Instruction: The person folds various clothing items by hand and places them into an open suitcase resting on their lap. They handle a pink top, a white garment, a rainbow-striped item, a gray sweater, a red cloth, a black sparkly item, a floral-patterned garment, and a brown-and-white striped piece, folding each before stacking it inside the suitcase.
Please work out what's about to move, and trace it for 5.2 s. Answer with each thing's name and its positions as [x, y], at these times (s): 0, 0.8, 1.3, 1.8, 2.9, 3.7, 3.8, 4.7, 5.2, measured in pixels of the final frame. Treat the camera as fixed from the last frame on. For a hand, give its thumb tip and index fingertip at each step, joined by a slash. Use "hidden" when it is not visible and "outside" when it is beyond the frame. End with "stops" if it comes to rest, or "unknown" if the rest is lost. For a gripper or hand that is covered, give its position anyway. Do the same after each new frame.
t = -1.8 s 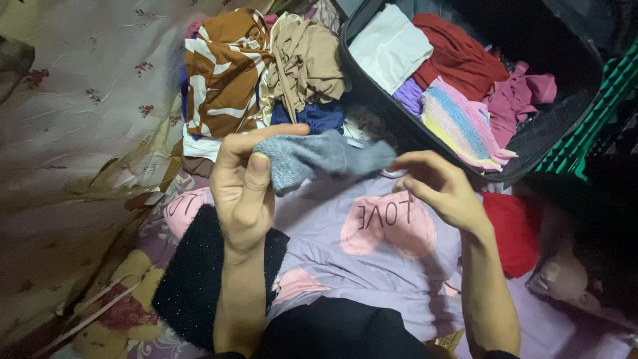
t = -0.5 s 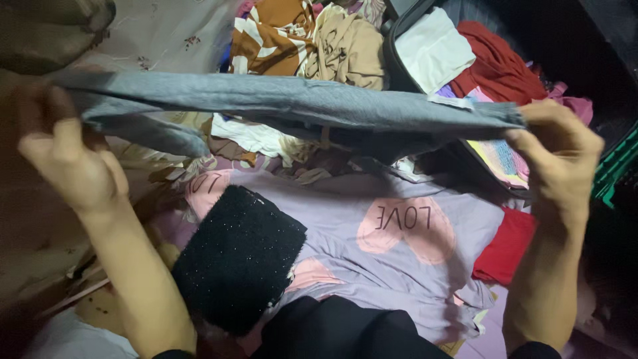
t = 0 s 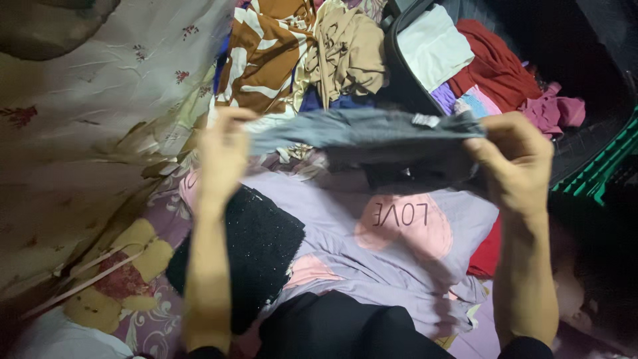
gray knit sweater: [374, 145] [410, 161] [409, 155] [413, 175] [402, 211] [402, 216] [402, 223] [399, 283] [386, 258]
left hand: [240, 136]/[249, 123] [338, 135]/[339, 140] [331, 124]/[333, 121] [411, 210]/[394, 172] [366, 216]/[375, 188] [374, 268]/[361, 252] [382, 280]/[360, 260] outside/[360, 326] [364, 315]/[349, 290]
right hand: [471, 144]/[478, 134] [481, 149]/[488, 142] [490, 151]/[492, 146] [435, 195]/[436, 185] [424, 221]/[426, 198] [447, 218]/[432, 190] [451, 222]/[432, 192] [386, 298]/[368, 268] [381, 292]/[367, 250]

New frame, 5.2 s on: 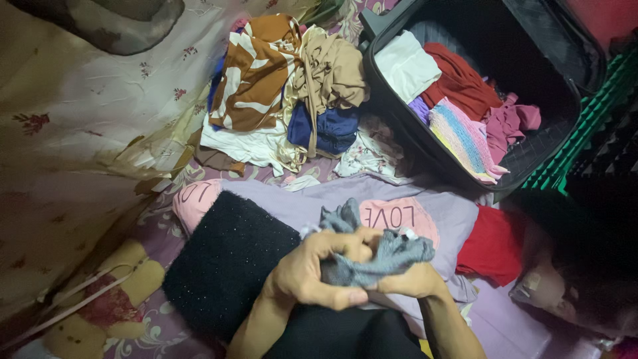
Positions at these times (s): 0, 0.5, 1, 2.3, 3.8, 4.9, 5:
gray knit sweater: [375, 254] [381, 242] [388, 225] [329, 187] [326, 178] [358, 231] [361, 233]
left hand: [360, 304]/[344, 283] [361, 238]/[357, 214] [370, 257]/[371, 225] [322, 197]/[332, 196] [319, 200]/[328, 185] [342, 229]/[346, 218] [349, 234]/[349, 227]
right hand: [372, 290]/[355, 252] [382, 272]/[376, 223] [396, 240]/[396, 215] [355, 244]/[346, 210] [384, 214]/[358, 212] [370, 223]/[347, 208] [377, 224]/[354, 207]

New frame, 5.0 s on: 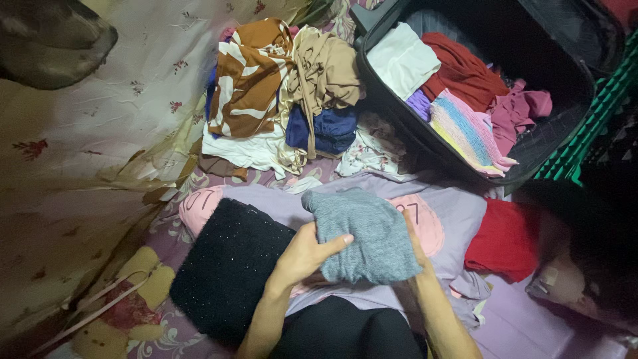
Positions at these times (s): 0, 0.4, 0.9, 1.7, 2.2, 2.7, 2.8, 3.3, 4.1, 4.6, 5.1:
gray knit sweater: [364, 235] [365, 235] [359, 211] [384, 205] [367, 233] [389, 203] [396, 193] [438, 89] [392, 85] [390, 90] [395, 92]
left hand: [350, 238]/[351, 231] [329, 213]/[333, 208] [330, 182]/[344, 176] [378, 216]/[382, 201] [343, 203]/[359, 203] [388, 171]/[391, 157] [399, 157]/[399, 150] [447, 30]/[449, 38] [407, 98]/[412, 86] [393, 95]/[398, 97] [408, 145]/[415, 144]
right hand: [380, 226]/[357, 208] [384, 255]/[367, 238] [409, 224]/[376, 214] [433, 231]/[411, 204] [420, 219]/[405, 205] [436, 213]/[430, 199] [438, 202]/[436, 192] [494, 88]/[488, 87] [426, 92]/[420, 91] [405, 107]/[408, 91] [471, 160]/[469, 151]

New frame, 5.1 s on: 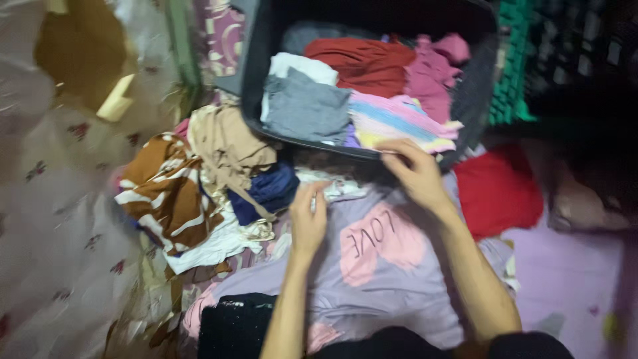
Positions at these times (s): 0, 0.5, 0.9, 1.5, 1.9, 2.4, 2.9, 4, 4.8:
bright red folded cloth: [498, 191] [498, 191] [507, 203] [538, 223] [481, 246] [385, 250] [382, 183] [285, 98] [274, 102]
left hand: [320, 192]/[327, 184] [350, 252]/[357, 247] [351, 257]/[357, 250] [368, 272]/[372, 264] [379, 252]/[372, 228] [344, 268]/[352, 243] [330, 190]/[336, 173] [281, 112]/[281, 105] [293, 135]/[281, 129]
right hand: [388, 160]/[382, 151] [522, 227]/[516, 227] [529, 220]/[525, 218] [573, 235]/[568, 224] [545, 271]/[522, 239] [447, 244]/[423, 232] [423, 182]/[409, 165] [303, 96]/[296, 90] [298, 131]/[298, 94]

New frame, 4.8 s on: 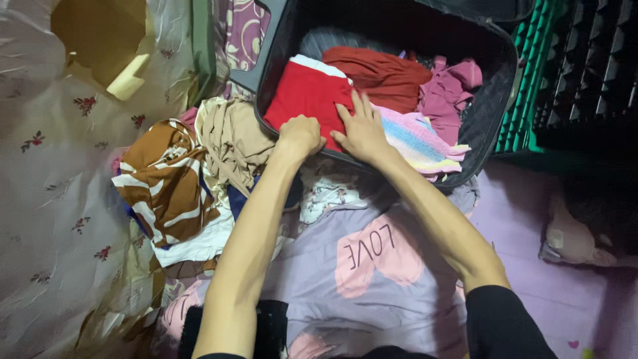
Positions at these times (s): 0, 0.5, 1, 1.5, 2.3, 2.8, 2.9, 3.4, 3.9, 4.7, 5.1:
black sparkly fuzzy garment: [267, 329] [267, 329] [267, 329] [267, 329] [267, 329] outside outside outside outside outside outside
left hand: [324, 139]/[312, 131] [320, 142]/[307, 125] [317, 135]/[306, 123] [323, 227]/[320, 221] outside outside outside outside outside outside outside/[245, 332]
right hand: [330, 135]/[337, 99] [349, 109]/[365, 88] [343, 140]/[343, 115] [343, 133]/[343, 109] [262, 255]/[257, 247] outside/[238, 342] outside/[238, 345] outside/[233, 353] [234, 343]/[231, 335] outside/[229, 338] [275, 339]/[262, 308]

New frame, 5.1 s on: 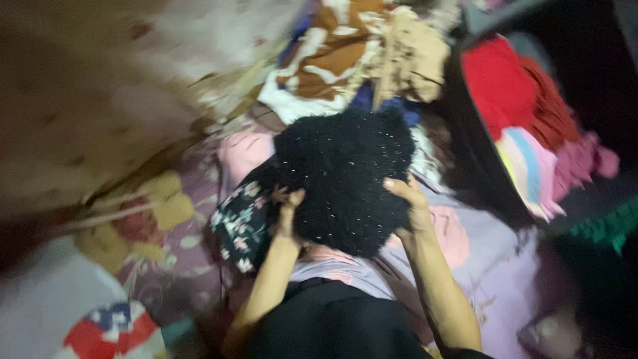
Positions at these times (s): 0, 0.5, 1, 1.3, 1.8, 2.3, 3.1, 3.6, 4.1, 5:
black sparkly fuzzy garment: [346, 179] [366, 194] [387, 192] [401, 190] [471, 184] outside [632, 176] [610, 167] [611, 143] hidden
left hand: [300, 187]/[315, 179] [333, 183]/[346, 184] [343, 178]/[357, 182] [362, 170]/[370, 175] [450, 157]/[450, 147] outside/[634, 124] [582, 174]/[616, 171] [569, 177]/[578, 170] [362, 155]/[364, 143] [277, 189]/[253, 164]
right hand: [387, 184]/[381, 163] [422, 199]/[407, 194] [422, 204]/[410, 185] [438, 204]/[430, 188] [495, 213]/[487, 200] outside [619, 182]/outside [590, 181]/[635, 184] [579, 173]/[614, 171] [310, 188]/[313, 172]

